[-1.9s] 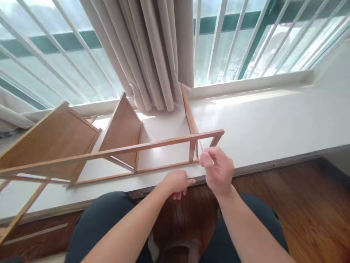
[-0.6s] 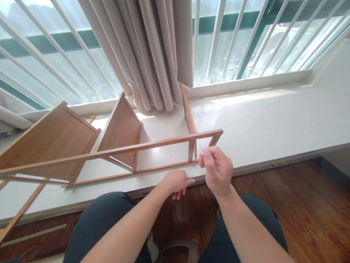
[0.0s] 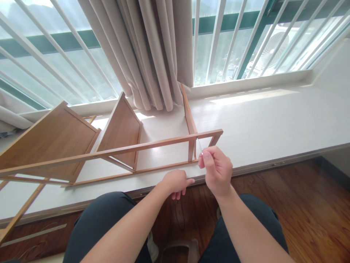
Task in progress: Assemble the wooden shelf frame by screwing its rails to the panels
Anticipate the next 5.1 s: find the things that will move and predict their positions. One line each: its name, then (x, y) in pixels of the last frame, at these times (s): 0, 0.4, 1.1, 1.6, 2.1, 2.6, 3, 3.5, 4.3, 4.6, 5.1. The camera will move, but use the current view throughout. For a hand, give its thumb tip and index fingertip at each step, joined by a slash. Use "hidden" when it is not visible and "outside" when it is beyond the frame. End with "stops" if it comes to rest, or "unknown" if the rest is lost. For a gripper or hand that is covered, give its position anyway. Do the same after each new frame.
small silver hex key: (200, 147) (200, 147) (200, 147) (199, 147) (200, 147) (199, 147) (199, 147) (198, 155) (196, 158) (196, 157) (198, 152)
left hand: (196, 182)/(183, 196) (196, 182)/(183, 195) (196, 182)/(183, 196) (196, 182)/(184, 196) (194, 181)/(184, 195) (197, 181)/(184, 196) (196, 181)/(184, 196) (196, 181)/(184, 196) (196, 150)/(198, 159) (198, 149)/(197, 158) (200, 145)/(201, 153)
right hand: (205, 154)/(202, 162) (206, 153)/(202, 162) (206, 153)/(201, 163) (207, 152)/(201, 161) (207, 153)/(201, 160) (207, 153)/(201, 161) (207, 153)/(201, 161) (208, 155)/(203, 162) (201, 160)/(202, 165) (197, 163)/(199, 166) (194, 162)/(200, 164)

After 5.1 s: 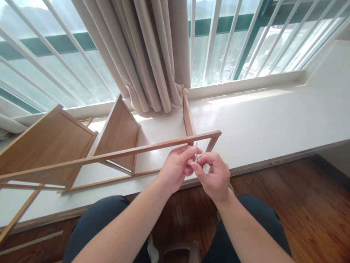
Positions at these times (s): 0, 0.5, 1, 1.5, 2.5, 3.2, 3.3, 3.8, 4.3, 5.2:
left hand: (199, 146)/(200, 154) (198, 143)/(201, 151) (198, 144)/(200, 152) (194, 149)/(192, 162) (193, 178)/(182, 193) (193, 174)/(183, 191) (193, 174)/(183, 191) (193, 174)/(183, 191) (194, 173)/(183, 191) (191, 175)/(183, 191)
right hand: (193, 164)/(199, 166) (193, 162)/(196, 160) (196, 159)/(197, 157) (198, 159)/(200, 161) (204, 156)/(201, 164) (204, 155)/(201, 164) (203, 155)/(200, 164) (205, 154)/(201, 163) (205, 154)/(201, 162) (205, 156)/(200, 160)

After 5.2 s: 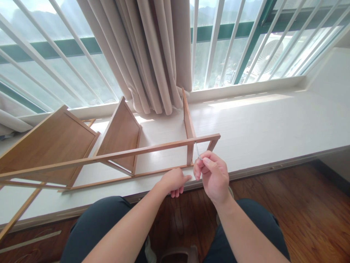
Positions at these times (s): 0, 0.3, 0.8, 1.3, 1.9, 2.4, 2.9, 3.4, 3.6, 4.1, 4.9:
small silver hex key: (197, 150) (197, 151) (197, 151) (198, 155) (192, 161) (192, 161) (194, 157) (192, 160) (194, 156) (196, 154) (198, 151)
left hand: (190, 177)/(182, 193) (190, 178)/(182, 193) (191, 178)/(182, 192) (195, 171)/(191, 183) (186, 151)/(178, 163) (196, 157)/(183, 166) (198, 156)/(188, 165) (199, 151)/(198, 159) (198, 150)/(198, 159) (199, 149)/(201, 157) (202, 168)/(193, 183)
right hand: (204, 159)/(199, 163) (205, 159)/(201, 163) (203, 159)/(200, 164) (202, 159)/(198, 165) (197, 165)/(195, 168) (192, 168)/(191, 168) (193, 169)/(191, 168) (191, 167)/(193, 162) (193, 165)/(195, 161) (196, 161)/(199, 158) (200, 160)/(202, 159)

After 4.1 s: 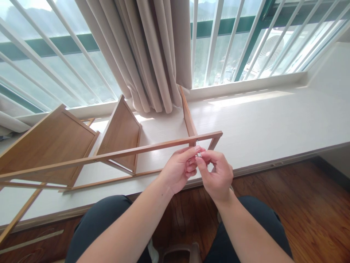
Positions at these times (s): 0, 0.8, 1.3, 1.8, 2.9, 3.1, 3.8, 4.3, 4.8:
left hand: (201, 147)/(203, 155) (204, 166)/(195, 181) (197, 182)/(186, 196) (197, 180)/(186, 196) (196, 180)/(186, 195) (196, 179)/(186, 195) (198, 179)/(186, 195) (197, 182)/(190, 192) (193, 152)/(195, 164)
right hand: (198, 159)/(201, 156) (202, 158)/(204, 157) (203, 159)/(205, 158) (204, 159)/(205, 159) (205, 157)/(203, 161) (205, 156)/(203, 161) (205, 156)/(203, 161) (202, 157)/(200, 161) (206, 157)/(204, 162)

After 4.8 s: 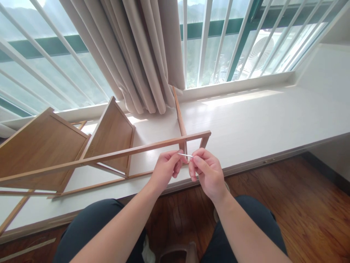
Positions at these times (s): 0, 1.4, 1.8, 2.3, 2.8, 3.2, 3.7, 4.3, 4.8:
left hand: (183, 152)/(185, 164) (191, 151)/(187, 159) (191, 149)/(188, 157) (190, 148)/(190, 155) (189, 147)/(190, 155) (188, 147)/(189, 155) (186, 161)/(181, 172) (183, 185)/(175, 196) (187, 181)/(176, 194)
right hand: (194, 157)/(192, 162) (188, 162)/(191, 159) (185, 161)/(190, 158) (185, 162)/(191, 159) (184, 161)/(189, 158) stops

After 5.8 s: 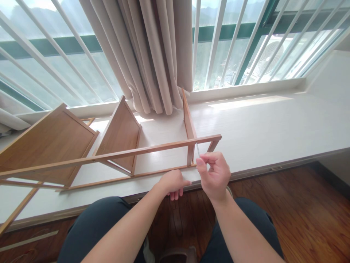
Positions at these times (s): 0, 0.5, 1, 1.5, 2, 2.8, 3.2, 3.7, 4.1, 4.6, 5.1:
left hand: (192, 183)/(181, 196) (191, 183)/(181, 196) (191, 183)/(182, 196) (191, 183)/(181, 196) (191, 183)/(181, 196) (192, 183)/(181, 196) (190, 183)/(181, 195) (191, 183)/(181, 195) (193, 172)/(189, 180) (198, 152)/(195, 162) (202, 152)/(201, 158)
right hand: (198, 161)/(200, 159) (202, 160)/(202, 159) (201, 159)/(201, 161) (204, 158)/(200, 164) (203, 158)/(199, 164) (205, 158)/(197, 167) (205, 157)/(195, 167) (204, 158)/(196, 167) (204, 158)/(200, 169) (200, 165)/(197, 175) (198, 164)/(199, 168)

